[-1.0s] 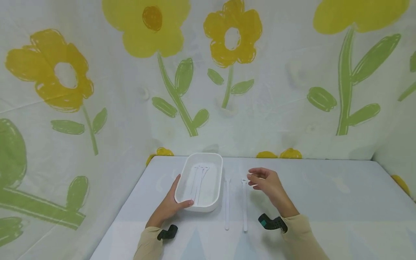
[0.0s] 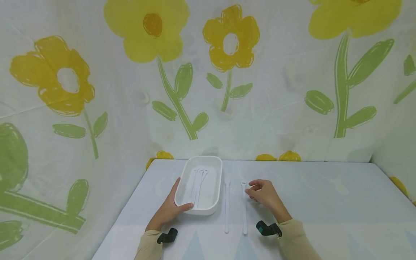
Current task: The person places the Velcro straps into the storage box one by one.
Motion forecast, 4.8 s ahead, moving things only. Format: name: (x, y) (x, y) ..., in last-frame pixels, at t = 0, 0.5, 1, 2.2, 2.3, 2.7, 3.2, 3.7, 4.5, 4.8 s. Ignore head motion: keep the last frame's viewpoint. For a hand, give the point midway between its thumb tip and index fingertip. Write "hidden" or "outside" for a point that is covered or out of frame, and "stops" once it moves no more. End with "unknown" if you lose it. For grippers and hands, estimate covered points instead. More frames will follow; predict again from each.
right hand: (247, 189) (246, 192) (245, 194) (247, 197) (247, 198) (247, 201) (247, 202) (247, 201) (245, 196) (244, 193)

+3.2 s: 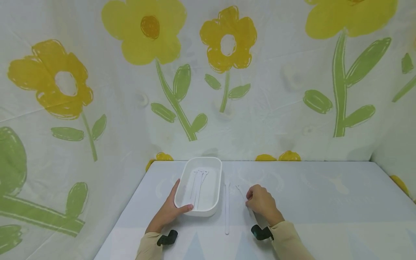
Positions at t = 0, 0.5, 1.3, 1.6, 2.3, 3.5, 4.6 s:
white Velcro strap: (248, 204) (249, 206) (246, 207) (244, 203) (243, 196) (233, 184) (222, 176)
right hand: (247, 203) (247, 202) (244, 196) (244, 194) (243, 187) (233, 175) (223, 168)

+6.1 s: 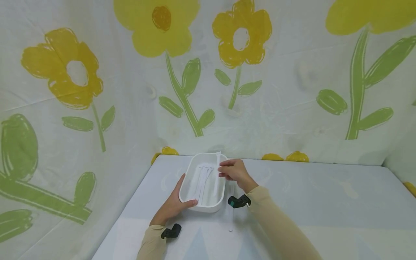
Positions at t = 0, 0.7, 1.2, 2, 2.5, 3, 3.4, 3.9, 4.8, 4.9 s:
white Velcro strap: (216, 174) (215, 174) (213, 175) (216, 186) stops
right hand: (218, 167) (216, 167) (215, 168) (216, 168) (221, 165) (236, 170) (241, 179) (240, 185) (235, 193) (235, 193)

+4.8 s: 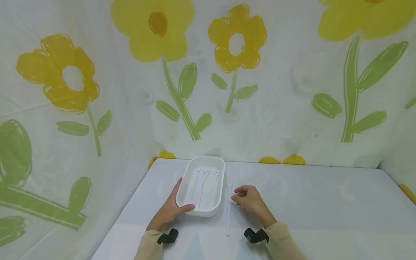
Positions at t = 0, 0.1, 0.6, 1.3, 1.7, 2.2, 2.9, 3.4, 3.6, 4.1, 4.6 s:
white Velcro strap: (229, 209) (229, 209) (229, 209) (232, 205) (234, 204) (237, 203) (239, 203) (242, 204) (240, 207) stops
right hand: (232, 196) (232, 197) (230, 199) (229, 199) (234, 201) (236, 201) (238, 203) (239, 202) (239, 202) (239, 201) (240, 198)

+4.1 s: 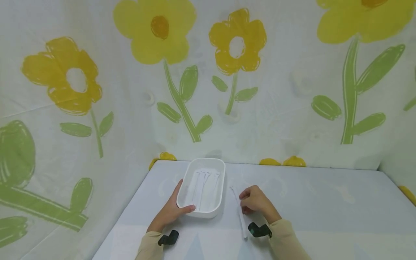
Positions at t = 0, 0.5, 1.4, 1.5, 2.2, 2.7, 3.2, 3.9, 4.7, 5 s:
white Velcro strap: (240, 210) (240, 208) (241, 199) (241, 199) (241, 196) (236, 191) (231, 182) (224, 178) (218, 177) (215, 178)
right hand: (239, 202) (240, 200) (242, 192) (243, 191) (243, 189) (239, 183) (232, 176) (226, 172) (219, 170) (217, 171)

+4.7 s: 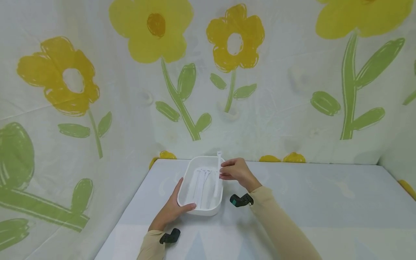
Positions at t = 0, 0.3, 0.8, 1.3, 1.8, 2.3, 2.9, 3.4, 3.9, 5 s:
white Velcro strap: (218, 175) (215, 176) (212, 178) (210, 178) (210, 178) (210, 178) (209, 179) (208, 179) (208, 179) (210, 191)
right hand: (219, 168) (217, 169) (214, 171) (212, 172) (212, 173) (211, 173) (211, 173) (211, 172) (211, 173) (211, 169)

